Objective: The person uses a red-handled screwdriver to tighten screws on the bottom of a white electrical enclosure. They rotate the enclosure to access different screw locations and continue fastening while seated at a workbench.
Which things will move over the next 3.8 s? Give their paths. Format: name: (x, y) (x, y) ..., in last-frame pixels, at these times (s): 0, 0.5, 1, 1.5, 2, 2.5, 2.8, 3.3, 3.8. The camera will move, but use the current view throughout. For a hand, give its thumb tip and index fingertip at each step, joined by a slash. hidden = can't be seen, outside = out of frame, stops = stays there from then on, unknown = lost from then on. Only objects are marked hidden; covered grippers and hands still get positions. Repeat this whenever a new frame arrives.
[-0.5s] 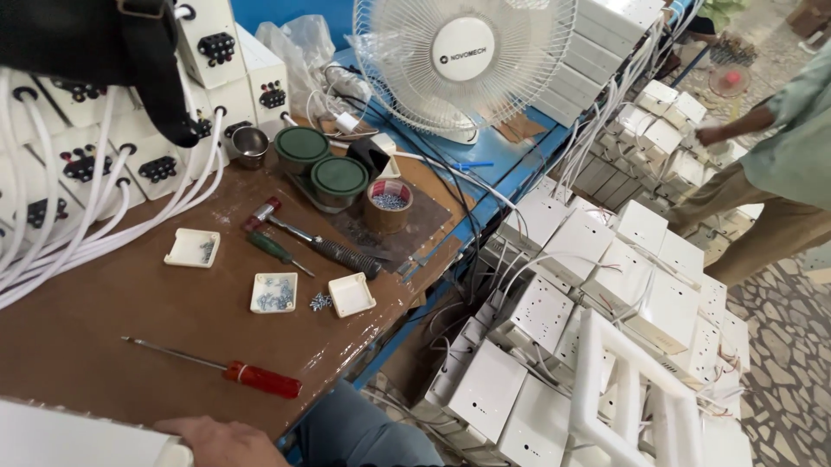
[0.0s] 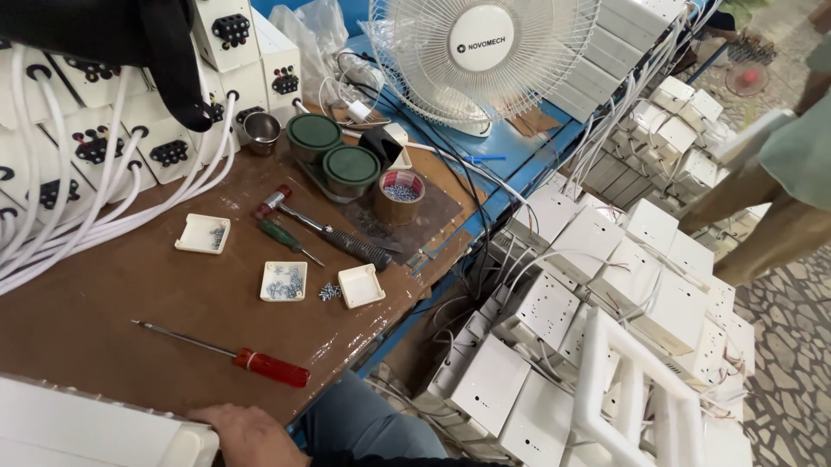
white electrical enclosure: (91, 431) (42, 432) (43, 400) (38, 402) (33, 414) (42, 407) (34, 403) (39, 400) (49, 407)
red-handled screwdriver: (239, 357) (239, 357) (239, 357) (239, 357) (207, 359) (312, 373) (367, 409) (380, 425) (374, 393)
right hand: (215, 443)/(198, 419) outside/(186, 429) outside/(175, 405) outside/(176, 394) (236, 381)/(225, 346) (328, 390)/(317, 379) (387, 427)/(370, 396) (395, 437)/(381, 413) (389, 403)/(375, 395)

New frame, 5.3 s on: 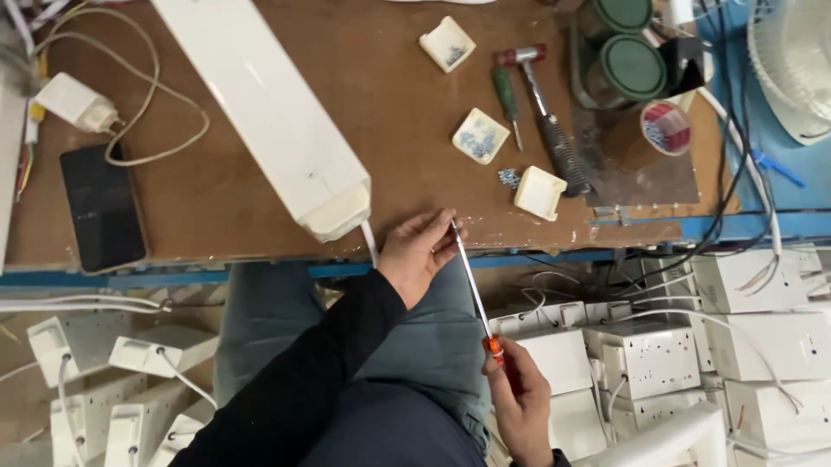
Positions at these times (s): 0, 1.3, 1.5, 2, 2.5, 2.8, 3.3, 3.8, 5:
white electrical enclosure: (266, 104) (266, 104) (266, 104) (266, 104) (250, 125) (244, 131) (254, 140) (257, 143) (254, 150)
red-handled screwdriver: (491, 340) (436, 351) (424, 353) (405, 356) (400, 359) (399, 363) (411, 360) (443, 354) (450, 360)
left hand: (442, 218)/(450, 218) (339, 264)/(358, 256) (324, 262)/(346, 254) (308, 265)/(336, 254) (290, 233)/(316, 219) (288, 235)/(305, 223) (298, 247)/(314, 234) (306, 248)/(319, 233) (313, 252)/(319, 232)
right hand: (490, 362)/(492, 341) (441, 373)/(448, 351) (426, 376)/(435, 351) (413, 383)/(409, 358) (403, 386)/(405, 361) (399, 387)/(410, 359) (409, 386)/(421, 355) (448, 386)/(449, 360) (443, 378)/(451, 350)

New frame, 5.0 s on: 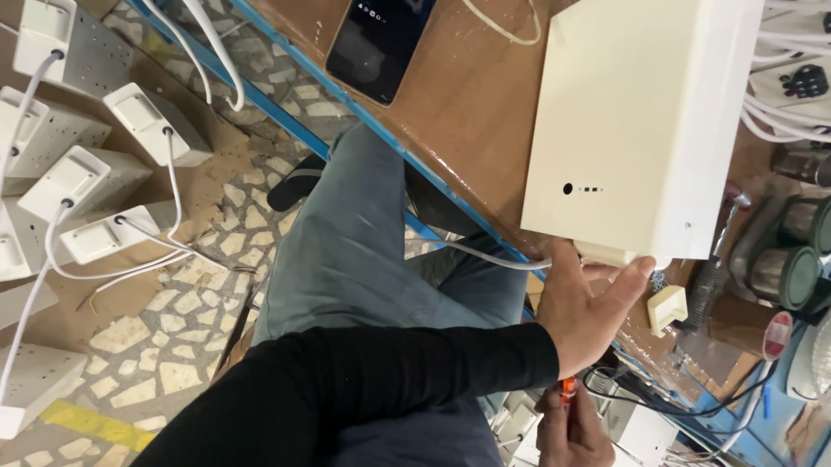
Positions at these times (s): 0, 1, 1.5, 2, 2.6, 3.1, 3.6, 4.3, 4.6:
white electrical enclosure: (640, 127) (676, 83) stops
red-handled screwdriver: (567, 385) (540, 351) (536, 352) (532, 353) (547, 354) (541, 353) (542, 364) (573, 398) (575, 405)
left hand: (648, 268)/(592, 227) (586, 267)/(600, 286) (588, 264)/(597, 280) (589, 259)/(593, 276) (590, 257)/(590, 276) (593, 251)/(590, 272) (592, 247)/(590, 267) (564, 269)/(564, 279) (556, 265)/(555, 273)
right hand: (552, 396)/(567, 376) (528, 374)/(545, 358) unknown

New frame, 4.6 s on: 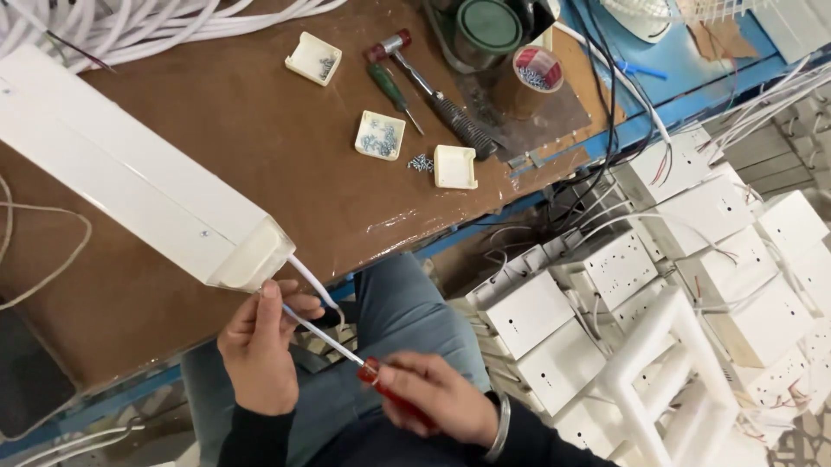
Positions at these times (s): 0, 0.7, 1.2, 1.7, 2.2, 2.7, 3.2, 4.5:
white electrical enclosure: (136, 175) (136, 175) (136, 175) (136, 175) (136, 175) (136, 175) (131, 133) (115, 143)
red-handled screwdriver: (365, 366) (359, 344) (360, 345) (355, 347) (357, 347) (355, 332) (356, 330) (351, 339)
left hand: (266, 289)/(292, 285) (249, 272)/(288, 266) (239, 275)/(277, 275) stops
right hand: (388, 370)/(369, 390) (376, 356)/(362, 352) (386, 350)/(356, 373) (379, 344)/(347, 376) (377, 343)/(348, 369) (360, 351)/(367, 333) (374, 321)/(364, 334) (369, 334)/(343, 349)

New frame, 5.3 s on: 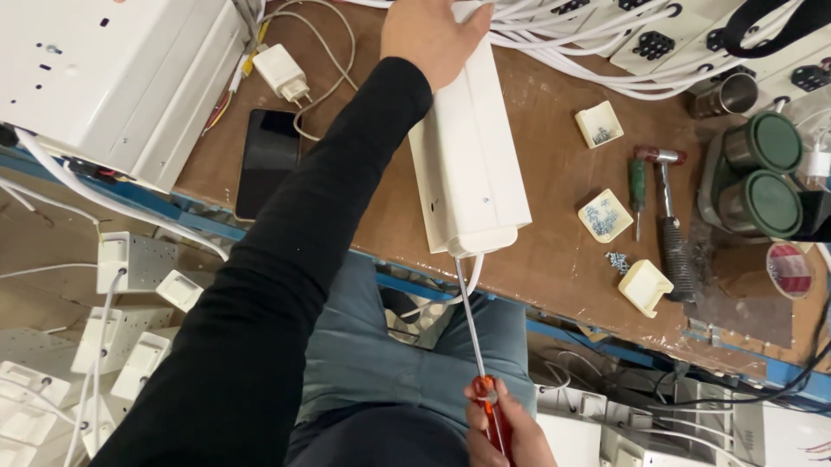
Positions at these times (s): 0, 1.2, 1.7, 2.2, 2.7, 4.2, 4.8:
white electrical enclosure: (466, 132) (481, 138) (515, 166) (499, 174) (492, 165) (494, 157) (496, 157)
red-handled screwdriver: (483, 379) (499, 379) (599, 424) (568, 389) (528, 376) (534, 367) (526, 368)
left hand: (490, 9)/(462, 5) (506, 7)/outside (574, 77)/(569, 54) (555, 113)/(541, 109) (556, 116)/(542, 103) (528, 301)/(532, 312) (525, 287)/(512, 247)
right hand: (502, 385)/(470, 391) (524, 381)/(480, 394) (585, 433)/(568, 429) (562, 413)/(559, 397) (525, 398)/(523, 382) (563, 393)/(528, 377) (538, 398)/(534, 376)

